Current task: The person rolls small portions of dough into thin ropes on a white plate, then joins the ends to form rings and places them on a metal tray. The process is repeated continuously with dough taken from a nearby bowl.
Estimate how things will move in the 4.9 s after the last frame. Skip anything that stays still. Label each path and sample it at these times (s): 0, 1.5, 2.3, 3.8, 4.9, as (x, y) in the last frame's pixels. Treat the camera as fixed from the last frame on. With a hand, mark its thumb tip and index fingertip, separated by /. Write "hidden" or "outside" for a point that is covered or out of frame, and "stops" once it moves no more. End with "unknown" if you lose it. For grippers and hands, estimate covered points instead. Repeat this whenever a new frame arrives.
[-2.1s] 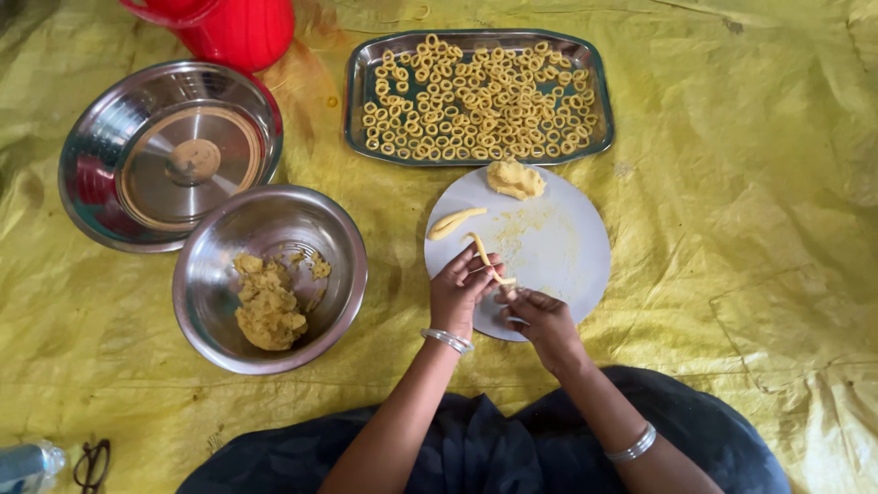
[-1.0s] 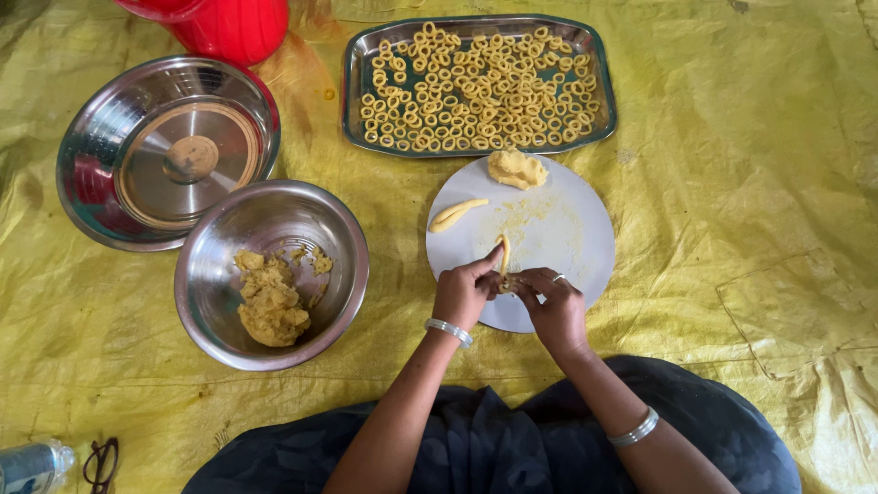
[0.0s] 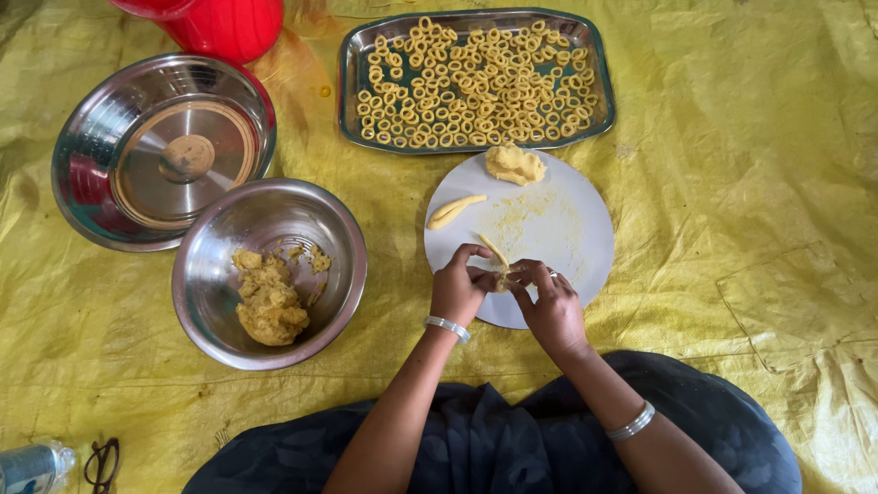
thin dough rope: (497, 254) (500, 250) (496, 250) hidden (524, 234)
small dough ring: hidden hidden (502, 273) (542, 251) (533, 33)
left hand: (497, 273)/(488, 257) (500, 281)/(490, 253) (484, 273)/(487, 258) (543, 248)/(534, 228) (549, 44)/(529, 9)
right hand: (514, 286)/(520, 268) (529, 272)/(522, 265) (515, 281)/(516, 269) (561, 246)/(562, 227) (563, 242)/(557, 230)

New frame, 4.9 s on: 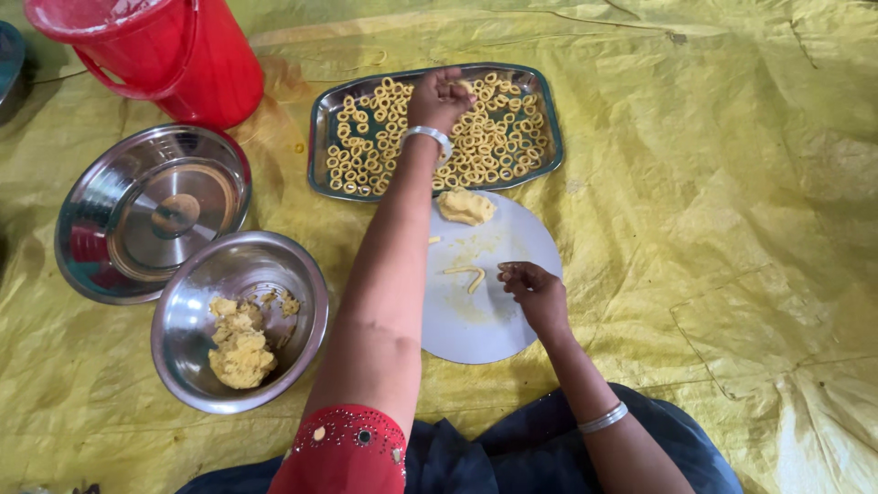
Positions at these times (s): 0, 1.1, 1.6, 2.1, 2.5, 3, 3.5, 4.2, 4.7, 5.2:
thin dough rope: (473, 273) (489, 281) (468, 280) (456, 286) (483, 287) hidden hidden hidden hidden (472, 301)
left hand: (480, 97)/(460, 68) (471, 293)/(486, 297) (422, 284)/(443, 284) (425, 300)/(423, 286) (459, 294)/(465, 277) (532, 310)/(524, 254) (542, 288)/(531, 232) (553, 303)/(542, 244) (513, 299)/(492, 250) (526, 357)/(502, 297)
right hand: (512, 280)/(506, 268) (498, 288)/(495, 272) (504, 285)/(499, 277) (489, 301)/(489, 288) (506, 294)/(508, 279) (578, 248)/(580, 232) (572, 252)/(573, 235) (565, 255)/(564, 238) (563, 257)/(562, 243) (558, 259)/(558, 242)

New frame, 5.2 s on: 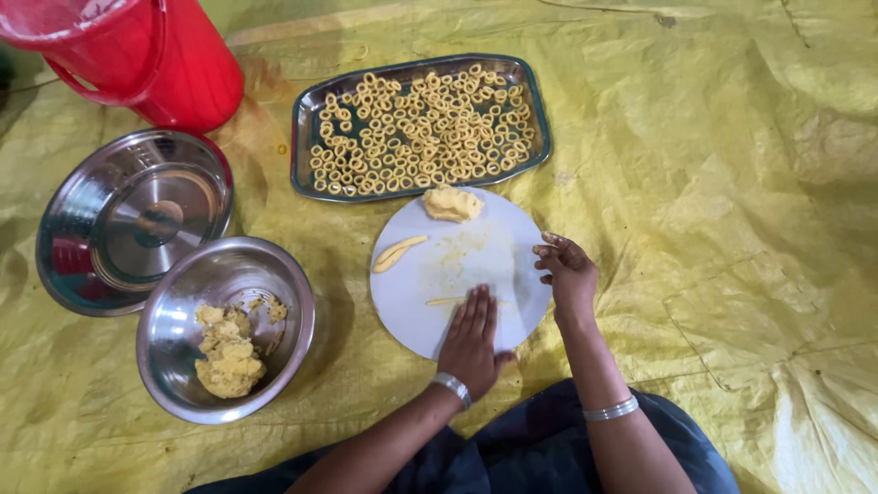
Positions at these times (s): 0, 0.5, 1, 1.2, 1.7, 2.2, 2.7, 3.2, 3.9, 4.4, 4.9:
thin dough rope: (460, 301) (463, 301) (476, 291) (472, 290) (471, 294) (472, 293) (464, 294) (459, 284) (470, 285) hidden hidden
small dough ring: hidden hidden hidden hidden hidden hidden hidden hidden (470, 292) (467, 296) (464, 311)
left hand: (515, 355)/(489, 296) (521, 356)/(491, 299) (496, 327)/(466, 275) (477, 312)/(456, 263) (478, 332)/(455, 278) (460, 304)/(436, 260) (473, 287)/(475, 290) (468, 284)/(460, 271) (465, 275)/(473, 285) (465, 285)/(466, 293) (467, 299)/(465, 310)
right hand: (544, 255)/(543, 237) (542, 257)/(540, 239) (539, 257)/(537, 241) (536, 258)/(533, 241) (534, 259)/(532, 244) (506, 278)/(509, 266) (494, 301)/(494, 293) (492, 285)/(489, 280) (480, 293)/(474, 280) (483, 290)/(476, 273) (474, 303)/(471, 296)

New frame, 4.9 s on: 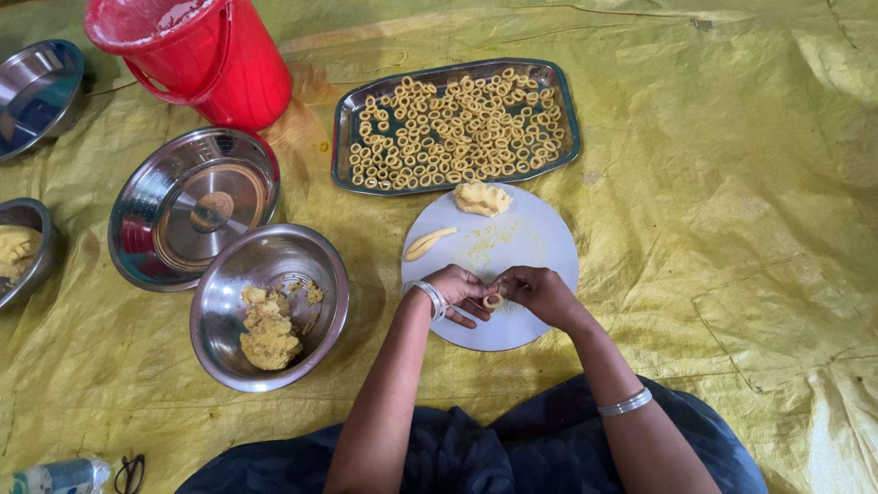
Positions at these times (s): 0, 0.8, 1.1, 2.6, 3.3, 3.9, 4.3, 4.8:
small dough ring: (491, 299) (473, 246) (438, 130) hidden hidden hidden hidden hidden
left hand: (495, 288)/(492, 299) (471, 238)/(472, 244) (435, 130)/(440, 134) (490, 271)/(493, 271) (488, 277)/(488, 263) (483, 270)/(487, 264) (485, 263)/(488, 259) (492, 276)/(495, 265)
right hand: (501, 291)/(498, 285) (505, 284)/(508, 277) (503, 282)/(507, 277) (508, 276)/(511, 270) (508, 270)/(509, 254) (516, 273)/(513, 261) (513, 275)/(512, 265) (501, 280)/(504, 267)

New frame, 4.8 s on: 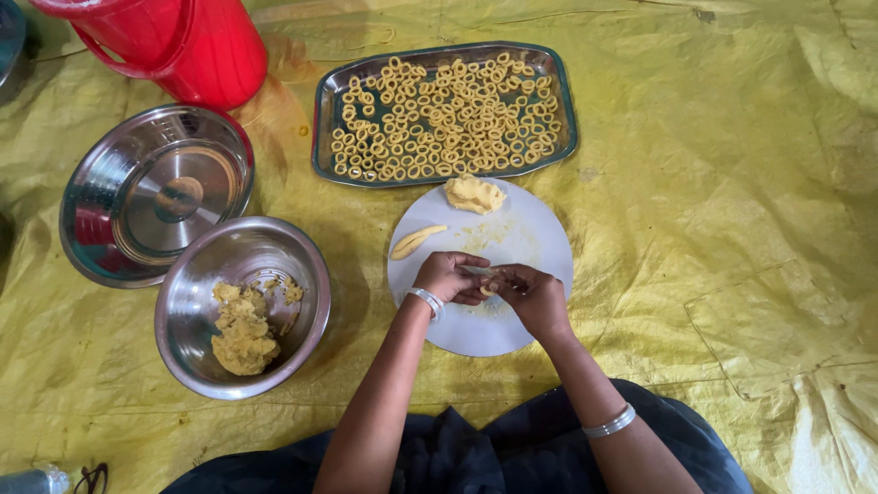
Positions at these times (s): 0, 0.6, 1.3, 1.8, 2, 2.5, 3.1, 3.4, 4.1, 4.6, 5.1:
small dough ring: (487, 287) (488, 286) (463, 252) (408, 97) hidden hidden hidden hidden hidden hidden hidden
thick dough rope: (414, 240) (414, 240) (414, 240) (414, 240) (414, 240) (423, 248) (465, 283) (458, 294) (480, 282) (493, 277) (490, 282)
short tapered dough piece: hidden hidden hidden hidden hidden hidden (462, 245) (445, 253) (438, 235) (433, 222) (456, 236)
left hand: (483, 279)/(486, 267) (480, 282)/(487, 258) (456, 244)/(462, 241) (426, 107)/(429, 99) (428, 155)/(425, 157) (425, 255)/(419, 240) (458, 265)/(458, 255) (445, 261)/(440, 243) (457, 294)/(466, 263) (437, 231)/(431, 216) (524, 301)/(530, 253)
right hand: (494, 285)/(497, 272) (495, 283)/(493, 266) (522, 264)/(523, 246) (532, 274)/(519, 254) (531, 276)/(520, 254) (533, 269)/(527, 253) (500, 301)/(498, 264) (485, 302)/(484, 291) (501, 292)/(503, 273) (513, 287)/(511, 276) (549, 265)/(545, 249)

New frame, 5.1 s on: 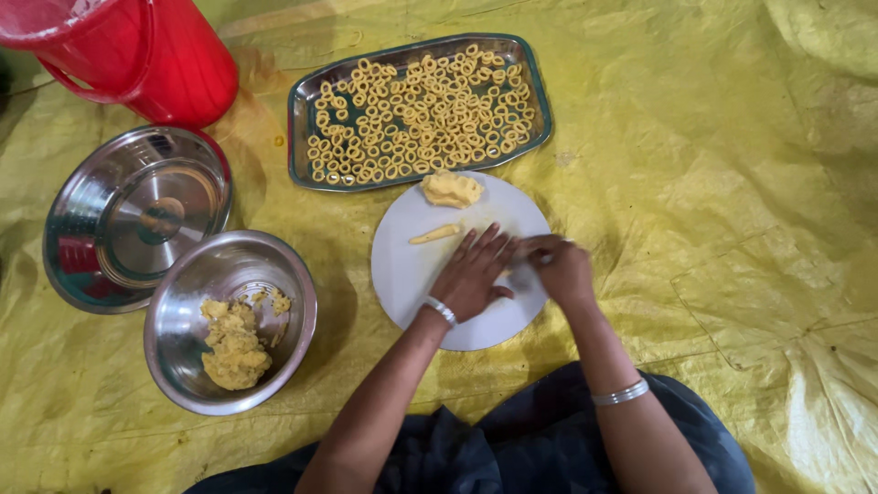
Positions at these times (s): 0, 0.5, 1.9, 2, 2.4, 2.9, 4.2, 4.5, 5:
thick dough rope: (470, 275) (469, 279) (475, 290) (469, 263) (486, 302) (497, 264) (484, 276) stops
short tapered dough piece: (435, 235) (435, 235) (435, 235) (435, 235) (435, 235) (435, 235) (445, 235) (436, 206) (426, 217)
left hand: (509, 291)/(510, 242) (546, 305)/(517, 247) (549, 301)/(516, 252) (547, 253)/(510, 209) (552, 338)/(525, 280) (523, 288)/(504, 230) (433, 243)/(430, 232) (426, 207)/(421, 199) (440, 261)/(446, 239)
right hand: (530, 252)/(525, 236) (584, 223)/(589, 206) (564, 232)/(568, 215) (566, 233)/(569, 216) (565, 232)/(568, 218) (568, 232)/(570, 217) (562, 239)/(562, 221) (561, 238)/(560, 221) (553, 240)/(553, 223)

